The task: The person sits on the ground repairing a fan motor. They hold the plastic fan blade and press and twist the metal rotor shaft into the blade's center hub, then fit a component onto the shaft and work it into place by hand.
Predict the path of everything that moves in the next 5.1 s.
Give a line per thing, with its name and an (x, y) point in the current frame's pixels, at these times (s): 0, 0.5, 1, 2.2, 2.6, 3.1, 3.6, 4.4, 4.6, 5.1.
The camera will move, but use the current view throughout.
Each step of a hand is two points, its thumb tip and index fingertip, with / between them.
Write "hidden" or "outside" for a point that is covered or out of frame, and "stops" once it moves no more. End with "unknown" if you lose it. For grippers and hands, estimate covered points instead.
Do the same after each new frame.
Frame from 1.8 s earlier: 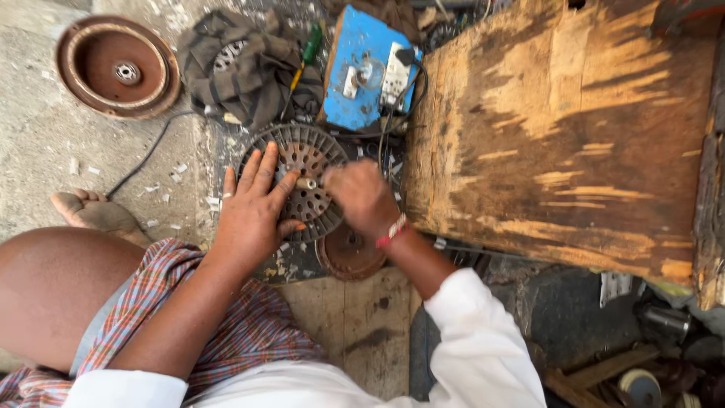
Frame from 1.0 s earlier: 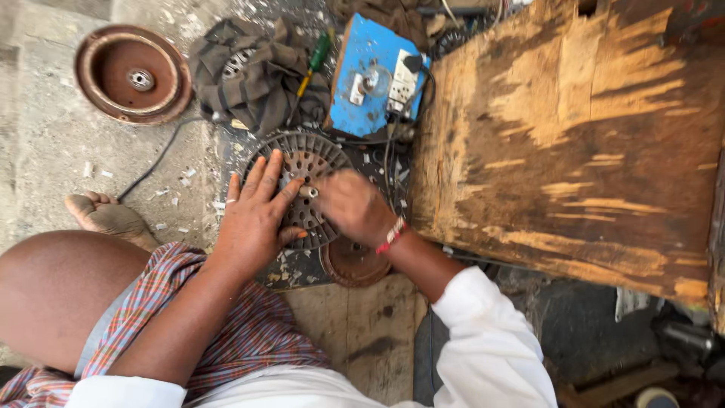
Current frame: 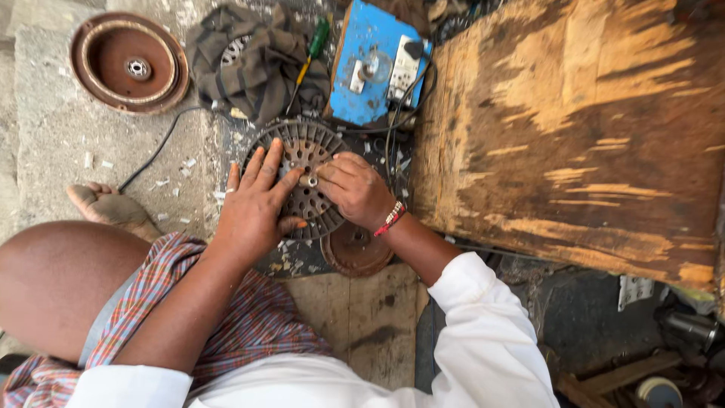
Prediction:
round slotted metal fan stator with shaft: (300, 179) (284, 177) (329, 159) (333, 169) (328, 165) (327, 159) stops
small piece of sandpaper: (316, 173) (325, 178) (335, 183) (335, 188) (332, 184) (329, 178) hidden hidden hidden (323, 185)
left hand: (299, 228)/(299, 168) (288, 228)/(286, 167) (323, 212)/(324, 152) (328, 207)/(332, 149) (326, 201)/(328, 142) (319, 201)/(324, 142) (318, 200)/(319, 142) stops
right hand: (322, 195)/(317, 188) (317, 192)/(308, 183) (345, 187)/(338, 179) (341, 193)/(334, 186) (347, 171)/(335, 165) (339, 182)/(332, 180) (340, 184)/(335, 176) (343, 165)/(335, 158) (337, 176)/(333, 172) (336, 196)/(340, 197)

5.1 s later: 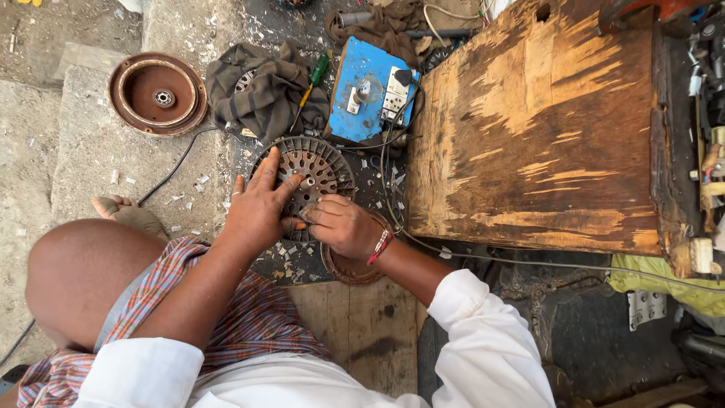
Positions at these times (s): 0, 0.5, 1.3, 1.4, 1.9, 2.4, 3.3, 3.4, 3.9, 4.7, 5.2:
small piece of sandpaper: (305, 212) (317, 210) (338, 206) (342, 214) (417, 317) (326, 198) (305, 202) hidden hidden hidden hidden
left hand: (298, 230)/(301, 177) (303, 227)/(303, 172) (266, 214)/(240, 177) (260, 217)/(235, 184) (251, 219)/(232, 188) (278, 230)/(266, 193) (287, 242)/(293, 210) (285, 243)/(295, 210) (282, 246)/(296, 210) (276, 248)/(296, 208) (273, 251)/(295, 211)
right hand: (317, 222)/(321, 223) (323, 192)/(325, 196) (351, 213)/(353, 184) (354, 224)/(354, 189) (425, 333)/(432, 320) (341, 205)/(333, 194) (324, 200)/(312, 200) (329, 190)/(316, 191) (329, 194)/(313, 192) (321, 196)/(311, 196) (326, 194)/(314, 190)

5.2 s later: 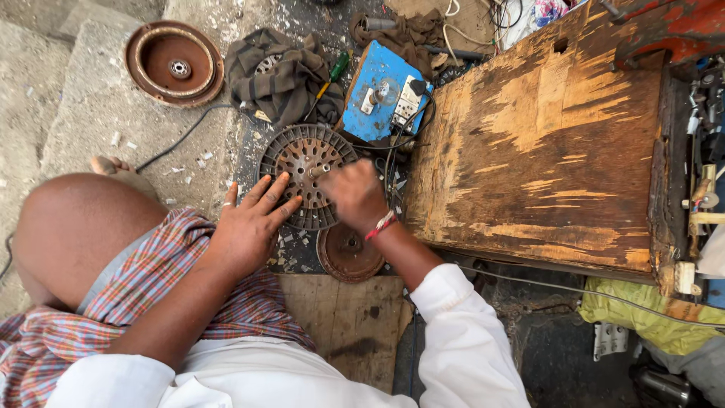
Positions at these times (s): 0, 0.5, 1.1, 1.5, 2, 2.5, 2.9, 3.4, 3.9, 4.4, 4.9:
small piece of sandpaper: hidden (317, 180) hidden hidden hidden hidden (339, 167) (341, 168) (338, 191) (321, 197) (303, 204)
left hand: (270, 235)/(297, 199) (272, 229)/(299, 195) (270, 234)/(297, 197) (270, 228)/(299, 195) (267, 230)/(298, 196) (269, 231)/(300, 195) (281, 231)/(298, 197) (318, 215)/(307, 154) (287, 219)/(314, 158) (303, 220)/(282, 142) (300, 221)/(279, 145)
right hand: (331, 185)/(319, 180) (326, 193)/(315, 188) (333, 186)/(321, 179) (332, 188)/(323, 186) (329, 195)/(319, 191) (330, 186)/(321, 183) (355, 170)/(342, 166) (354, 173)/(342, 167) (350, 197)/(339, 190) (331, 198)/(320, 198) (312, 207)/(306, 205)

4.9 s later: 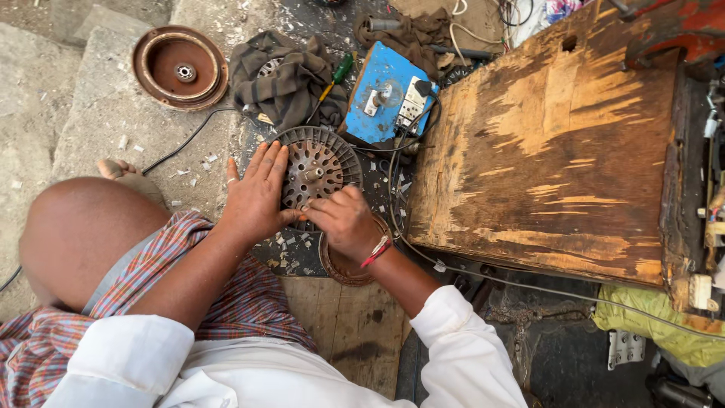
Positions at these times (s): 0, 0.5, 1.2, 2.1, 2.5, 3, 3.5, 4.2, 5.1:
small piece of sandpaper: (306, 206) hidden hidden hidden hidden (323, 205) (324, 201) hidden (341, 181)
right hand: (315, 210)/(309, 207) (322, 209)/(312, 207) (327, 206)/(316, 205) (336, 189)/(321, 188) (332, 189)/(321, 190) (340, 200)/(328, 199) (340, 195)/(329, 197) (338, 195)/(331, 194) (349, 188)/(339, 188)

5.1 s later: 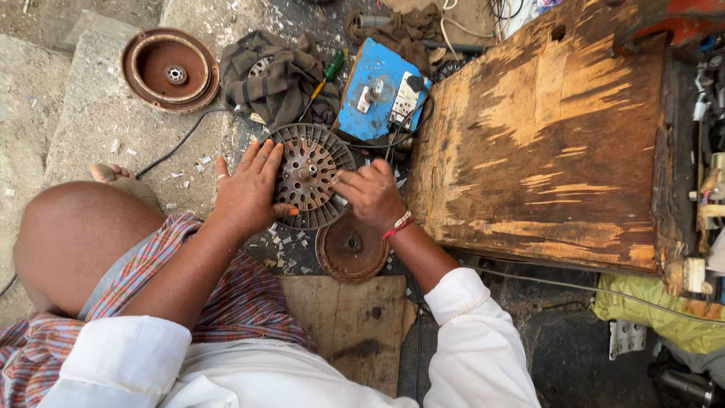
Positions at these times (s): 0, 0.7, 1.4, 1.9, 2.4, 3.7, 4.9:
small piece of sandpaper: (335, 179) (332, 178) (330, 178) hidden hidden hidden (325, 164)
right hand: (343, 186)/(333, 187) (331, 194)/(322, 192) (335, 194)/(325, 190) (338, 198)/(328, 195) (336, 196)/(328, 195) (333, 177)/(321, 177) (340, 172)/(326, 173)

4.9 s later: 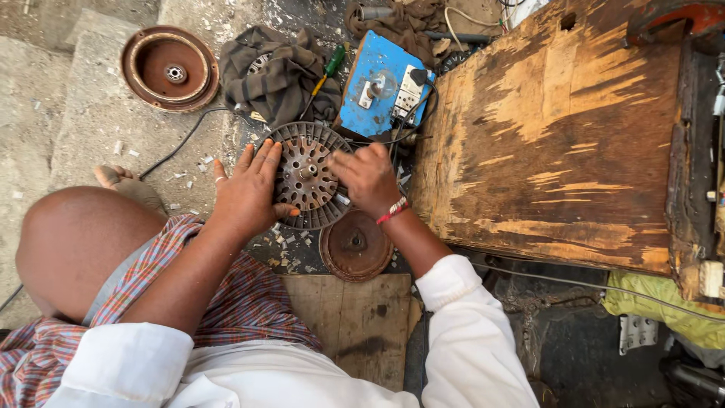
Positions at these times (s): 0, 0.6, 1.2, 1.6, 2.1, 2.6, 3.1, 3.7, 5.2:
round slotted metal fan stator with shaft: (302, 176) (304, 174) (304, 170) (306, 168) (305, 166) (303, 167) (304, 167) (306, 164) (308, 162)
small piece of sandpaper: (327, 162) hidden hidden (305, 194) hidden hidden hidden (319, 178) (337, 186)
left hand: (296, 216)/(274, 141) (295, 215)/(272, 139) (297, 209)/(277, 129) (299, 208)/(277, 128) (300, 204)/(278, 123) (299, 206)/(279, 127) (295, 206)/(277, 130) (297, 204)/(276, 124) (246, 183)/(212, 146)
right hand: (342, 170)/(328, 172) (335, 192)/(320, 191) (338, 186)/(323, 187) (321, 185)/(310, 186) (318, 186)/(307, 189) (320, 168)/(311, 169) (320, 159)/(312, 164) (336, 177)/(321, 175) (343, 190)/(344, 183)

